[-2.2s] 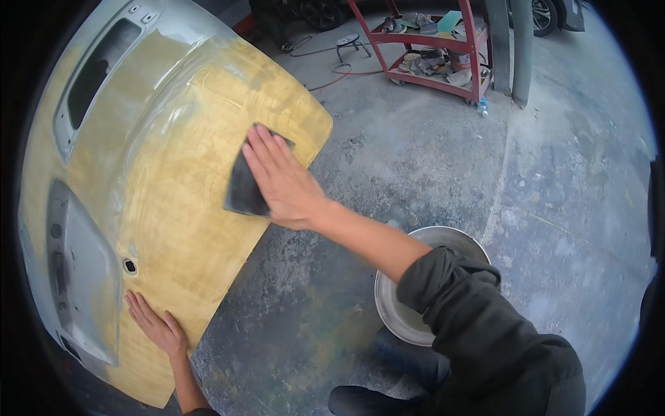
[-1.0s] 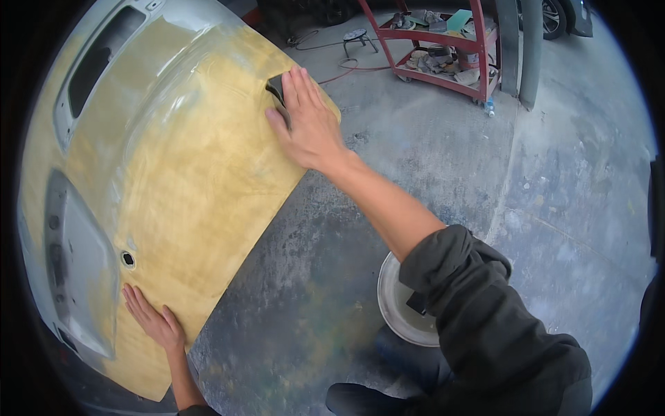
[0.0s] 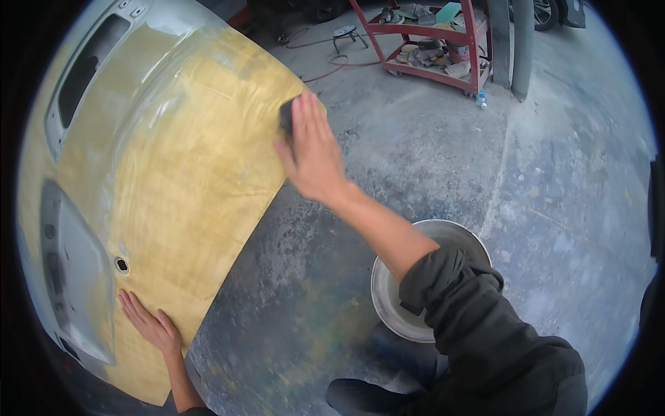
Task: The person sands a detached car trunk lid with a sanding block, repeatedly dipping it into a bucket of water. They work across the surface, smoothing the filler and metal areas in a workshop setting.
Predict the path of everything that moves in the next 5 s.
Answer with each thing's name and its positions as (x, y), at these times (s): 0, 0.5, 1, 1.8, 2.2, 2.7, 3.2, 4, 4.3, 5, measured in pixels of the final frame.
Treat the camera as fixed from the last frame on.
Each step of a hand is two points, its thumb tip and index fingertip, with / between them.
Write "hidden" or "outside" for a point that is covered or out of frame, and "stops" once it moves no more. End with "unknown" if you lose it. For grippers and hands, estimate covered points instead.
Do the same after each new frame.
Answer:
dark folded sandpaper sheet: (293, 118) (280, 167) (304, 124) (289, 172) (226, 225) (253, 177) (133, 190) (231, 252) (338, 256) (446, 241)
right hand: (281, 153)/(298, 98) (272, 180)/(295, 136) (285, 147)/(315, 109) (285, 179)/(306, 137) (248, 220)/(235, 178) (269, 184)/(260, 139) (145, 206)/(128, 151) (252, 256)/(221, 225) (337, 269)/(340, 254) (441, 236)/(437, 240)

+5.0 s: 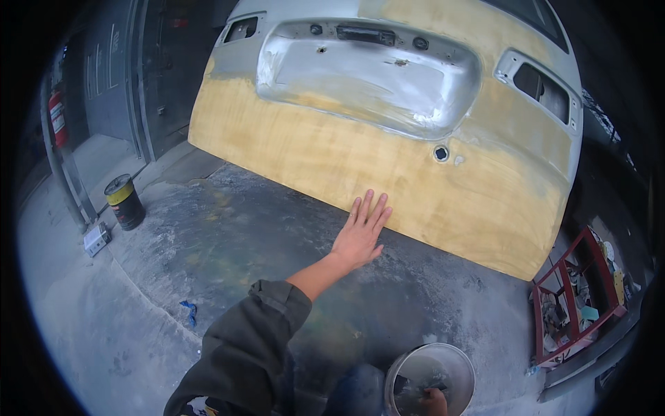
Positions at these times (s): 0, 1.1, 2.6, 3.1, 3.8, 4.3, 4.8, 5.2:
dark folded sandpaper sheet: (428, 389) (504, 291) (502, 196) (432, 378) (410, 386) (445, 167) (406, 138) (433, 149)
left hand: (383, 246)/(387, 206) (395, 247)/(418, 226) (393, 219)/(409, 186) (373, 144)/(361, 112) (342, 134)/(340, 111) (346, 157)/(337, 124) (348, 163)/(341, 128) (349, 164)/(343, 128)
right hand: (432, 383)/(426, 382) (508, 287)/(500, 278) (508, 191)/(495, 189) (430, 380)/(422, 379) (405, 386)/(405, 385) (461, 172)/(440, 142) (418, 162)/(405, 128) (445, 169)/(426, 140)

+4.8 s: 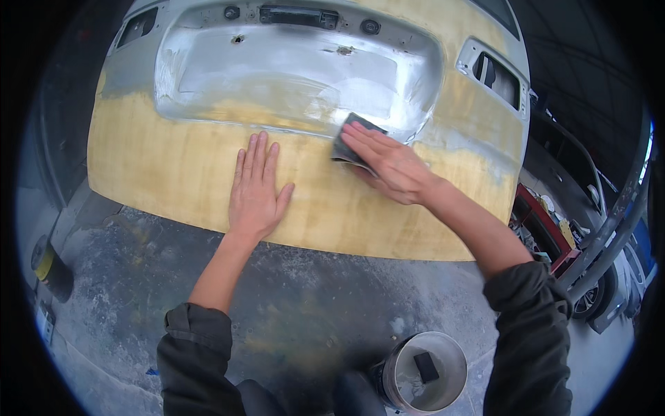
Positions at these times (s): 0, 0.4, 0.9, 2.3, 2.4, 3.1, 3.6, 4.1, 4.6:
dark folded sandpaper sheet: (356, 144) (392, 156) (358, 154) (396, 178) (415, 231) (398, 390) (464, 277) (392, 140) (388, 151)
left hand: (287, 184)/(273, 142) (288, 185)/(276, 142) (287, 185)/(275, 142) (361, 164)/(370, 138) (361, 166)/(370, 141) (378, 165)/(392, 140) (352, 168)/(363, 138) stops
right hand: (373, 171)/(354, 131) (408, 177)/(383, 145) (377, 171)/(350, 140) (404, 208)/(391, 176) (416, 260)/(409, 229) (394, 401)/(394, 392) (454, 283)/(456, 268) (403, 162)/(397, 129) (398, 173)/(396, 135)

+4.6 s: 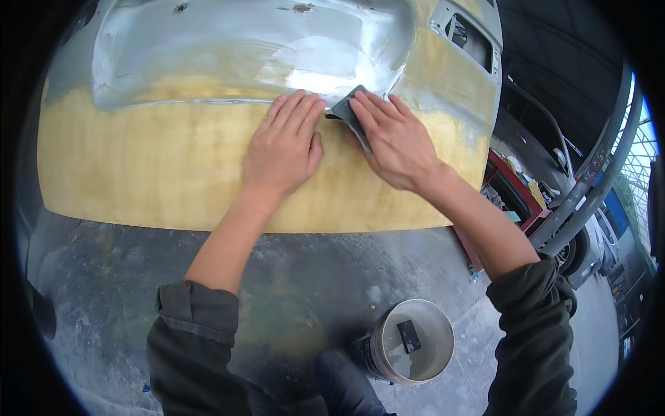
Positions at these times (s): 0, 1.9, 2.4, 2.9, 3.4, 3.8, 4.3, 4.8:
dark folded sandpaper sheet: (352, 114) (356, 118) (376, 111) (359, 115) (343, 118) (430, 79) (349, 152) (384, 88)
right hand: (365, 139)/(361, 97) (378, 141)/(359, 100) (396, 128)/(370, 88) (383, 135)/(348, 100) (378, 131)/(342, 100) (432, 100)/(420, 75) (373, 143)/(376, 143) (392, 104)/(384, 89)

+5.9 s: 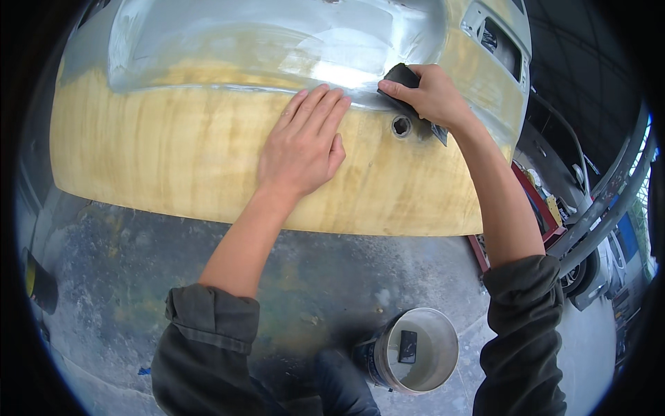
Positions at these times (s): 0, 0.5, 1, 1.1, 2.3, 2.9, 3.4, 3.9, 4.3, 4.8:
dark folded sandpaper sheet: (407, 94) (398, 99) (399, 102) (402, 103) (402, 101) (393, 114) (433, 108) (421, 104) (440, 92) (400, 107)
right hand: (377, 89)/(398, 96) (374, 93)/(395, 90) (376, 90)/(396, 91) (378, 95)/(394, 93) (384, 87)/(399, 93) (382, 94)/(395, 96) (406, 113)/(397, 88) (403, 109)/(388, 94) (409, 106)/(398, 94) (388, 116)/(372, 103)

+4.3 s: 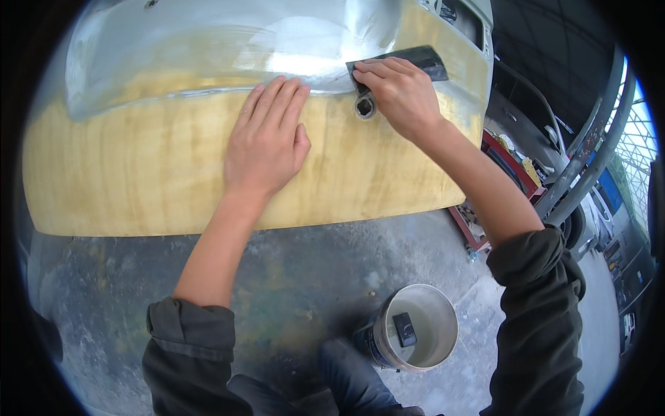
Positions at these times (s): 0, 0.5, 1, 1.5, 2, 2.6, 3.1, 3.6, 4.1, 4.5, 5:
dark folded sandpaper sheet: (399, 69) (359, 90) (391, 80) (402, 86) (391, 75) (396, 63) (360, 87) (450, 201) (393, 333) (384, 337) (379, 329)
left hand: (292, 125)/(304, 88) (293, 124)/(303, 88) (295, 124)/(303, 88) (289, 123)/(300, 85) (294, 123)/(301, 88) (293, 123)/(304, 87) (289, 122)/(299, 86) (286, 123)/(297, 84) (353, 109)/(353, 77) (186, 115)/(172, 82) (183, 128)/(142, 98)
right hand: (368, 87)/(356, 76) (348, 100)/(330, 89) (367, 92)/(350, 80) (380, 100)/(361, 85) (358, 96)/(343, 78) (369, 87)/(351, 76) (343, 101)/(323, 89) (426, 220)/(413, 206) (388, 330)/(386, 321) (372, 352)/(371, 344) (386, 340)/(379, 341)

